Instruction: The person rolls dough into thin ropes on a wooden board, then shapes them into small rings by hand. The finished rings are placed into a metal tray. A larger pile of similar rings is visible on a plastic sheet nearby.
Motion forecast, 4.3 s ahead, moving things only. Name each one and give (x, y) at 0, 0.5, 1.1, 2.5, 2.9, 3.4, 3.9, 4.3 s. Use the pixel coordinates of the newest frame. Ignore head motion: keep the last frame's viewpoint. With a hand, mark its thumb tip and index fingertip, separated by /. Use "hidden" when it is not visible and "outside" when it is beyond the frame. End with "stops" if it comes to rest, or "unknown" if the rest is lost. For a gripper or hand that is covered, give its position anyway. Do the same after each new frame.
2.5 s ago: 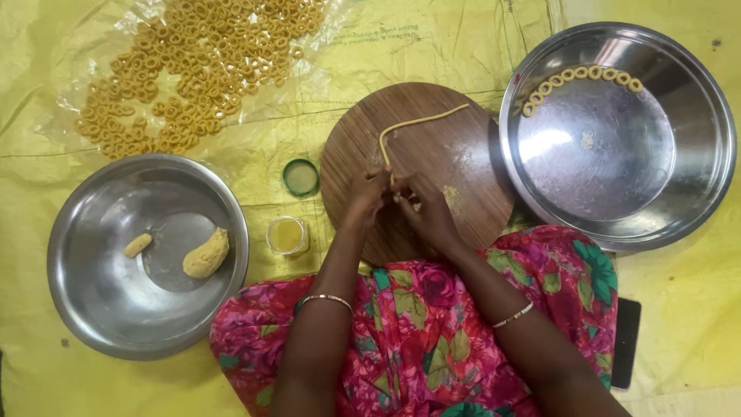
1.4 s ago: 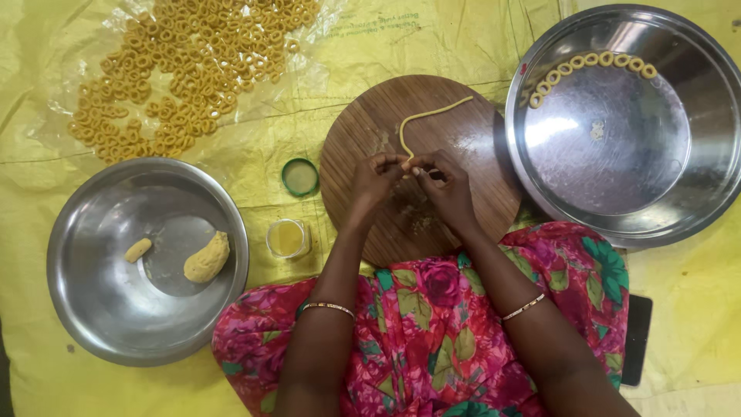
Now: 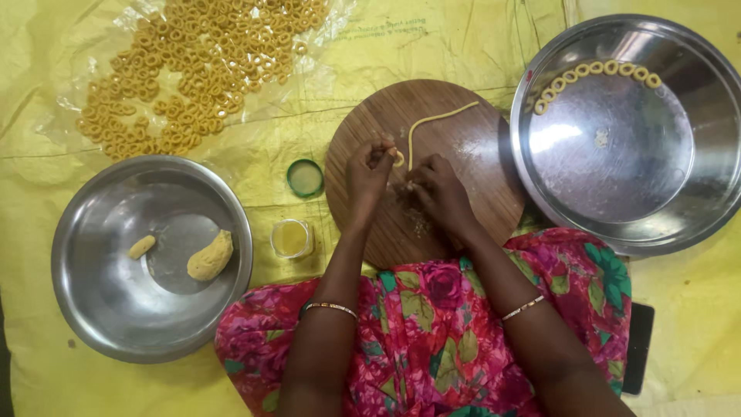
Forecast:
thin dough rope: (426, 119) (424, 118) (424, 118) (433, 127) (434, 138) (439, 138) (440, 140) (447, 136)
small dough ring: (397, 159) (414, 167) (415, 174) (378, 161) hidden hidden hidden hidden
left hand: (393, 150)/(391, 144) (410, 161)/(412, 159) (413, 171)/(413, 169) (409, 161)/(413, 161) (414, 162)/(417, 158) (412, 166)/(416, 163) (415, 169)/(415, 166) (417, 170)/(417, 167)
right hand: (415, 188)/(411, 177) (422, 164)/(422, 158) (425, 167)/(421, 163) (425, 186)/(422, 178) (429, 172)/(433, 158) (427, 173)/(427, 165) (425, 173)/(428, 169) (432, 168)/(426, 163)

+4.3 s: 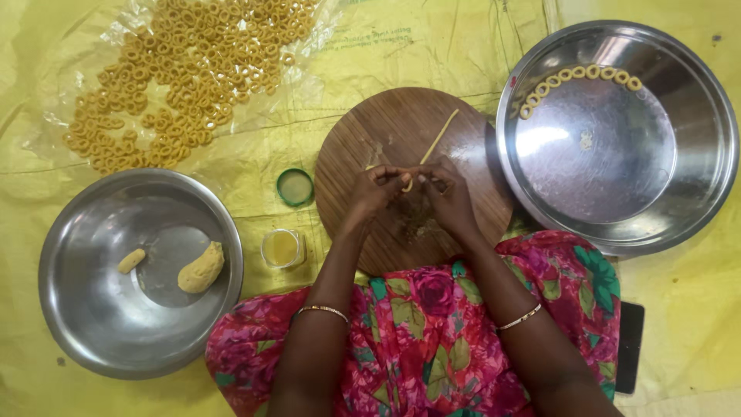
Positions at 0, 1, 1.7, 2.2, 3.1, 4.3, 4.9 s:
thin dough rope: (435, 142) (434, 150) (434, 150) (434, 150) (431, 153) (408, 157) (423, 161)
small dough ring: (406, 184) (378, 166) (406, 177) (410, 177) (396, 168) (383, 160) (386, 161)
left hand: (408, 177)/(407, 173) (383, 162)/(379, 155) (403, 167)/(406, 163) (402, 171)/(403, 166) (389, 164)/(392, 156) (395, 167)/(398, 167) (406, 172)/(409, 168)
right hand: (422, 175)/(415, 170) (410, 192)/(407, 180) (414, 174)/(414, 167) (418, 173)/(420, 164) (418, 172)/(418, 160) (421, 182)/(418, 176) (415, 179)/(415, 176)

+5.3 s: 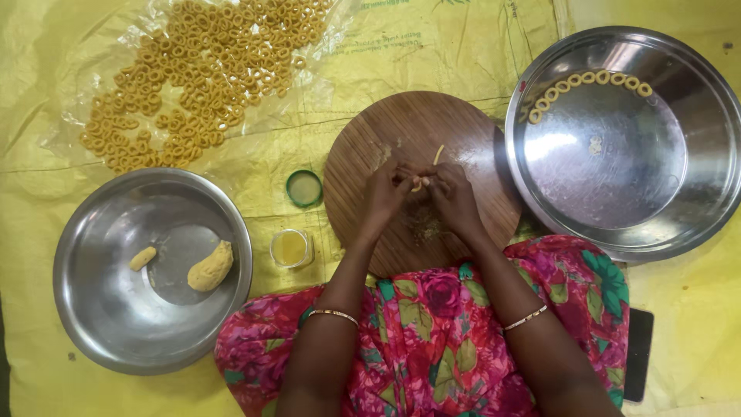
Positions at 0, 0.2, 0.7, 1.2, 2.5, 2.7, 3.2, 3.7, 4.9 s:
thin dough rope: (435, 162) (439, 160) hidden hidden (433, 164) (421, 160) (419, 163) (419, 179) (430, 174)
small dough ring: (416, 184) (411, 179) (398, 164) (417, 176) (405, 187) (405, 187) (403, 188) hidden hidden
left hand: (416, 177)/(411, 169) (413, 178)/(411, 171) (395, 159)/(392, 152) (412, 166)/(414, 162) (402, 174)/(399, 165) (399, 162)/(410, 168) (407, 160)/(411, 156) (417, 170)/(416, 169) (418, 175)/(419, 169)
right hand: (426, 181)/(424, 172) (423, 183)/(423, 178) (471, 155)/(475, 149) (422, 176)/(420, 168) (437, 168)/(438, 161) (428, 175)/(428, 171) stops

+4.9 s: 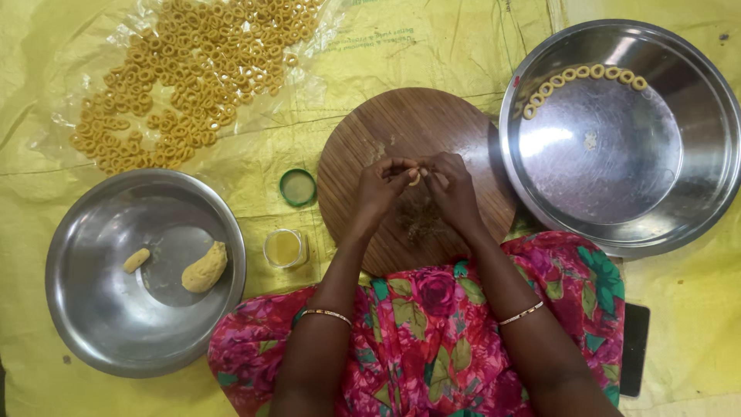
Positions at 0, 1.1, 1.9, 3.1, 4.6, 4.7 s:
thin dough rope: (424, 171) (432, 167) hidden hidden (448, 171) (448, 171)
small dough ring: (413, 177) (396, 167) (415, 182) (415, 176) (540, 127) (538, 127)
left hand: (413, 173)/(413, 167) (395, 161)/(394, 154) (410, 173)/(412, 171) (408, 175)/(403, 160) (408, 167)/(408, 159) (410, 168)/(410, 160)
right hand: (423, 172)/(421, 165) (439, 168)/(431, 157) (423, 174)/(424, 165) (430, 167)/(430, 159) (544, 128)/(547, 121) (543, 132)/(544, 123)

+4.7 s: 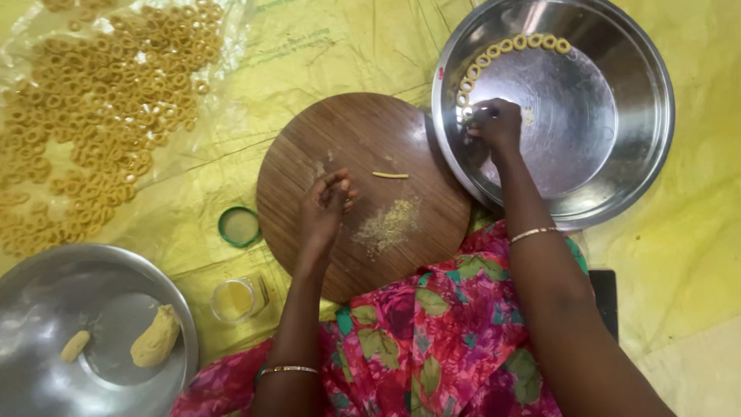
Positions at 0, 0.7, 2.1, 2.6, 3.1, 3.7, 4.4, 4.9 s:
small dough ring: hidden hidden hidden (328, 184) (324, 182) (321, 187) (347, 185) (347, 185)
small dough ring: (346, 204) (342, 204) (464, 131) (457, 129) (461, 127) (455, 129) stops
small dough ring: (468, 112) (461, 111) (451, 117) stops
left hand: (344, 184)/(344, 174) (336, 180)/(338, 171) (324, 186)/(322, 181) (327, 187)/(325, 179) (315, 184)/(313, 175) (318, 189)/(314, 172) (339, 183)/(338, 176) (341, 188)/(334, 174)
right hand: (474, 116)/(473, 107) (475, 112)/(471, 105) (474, 126)/(474, 122) (470, 127)/(470, 125) (477, 122)/(474, 119) (475, 119)/(476, 111) (353, 184)/(350, 176) (351, 188)/(348, 177)

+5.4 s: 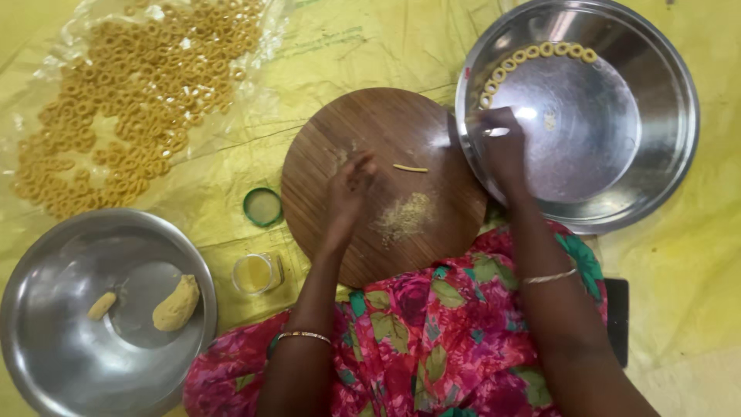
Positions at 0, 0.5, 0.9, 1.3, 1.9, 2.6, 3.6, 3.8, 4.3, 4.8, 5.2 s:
small dough ring: hidden hidden hidden hidden hidden hidden (381, 174) (389, 167) (497, 154) stops
small dough ring: (443, 155) (495, 141) stops
left hand: (373, 168)/(371, 153) (368, 165)/(367, 155) (363, 164)/(362, 152) (356, 161)/(354, 150) (354, 161)/(353, 150) (351, 159)/(351, 148) (378, 176)/(369, 160) (382, 177)/(374, 156) (375, 170)/(371, 158) (366, 167)/(362, 154) (360, 165)/(356, 153)
right hand: (472, 127)/(477, 117) (503, 145)/(504, 139) (496, 136)/(501, 138) (504, 138)/(499, 140) (510, 137)/(506, 131) (507, 138)/(505, 130) (397, 174)/(389, 163) (401, 168)/(401, 161) (510, 152)/(507, 151) stops

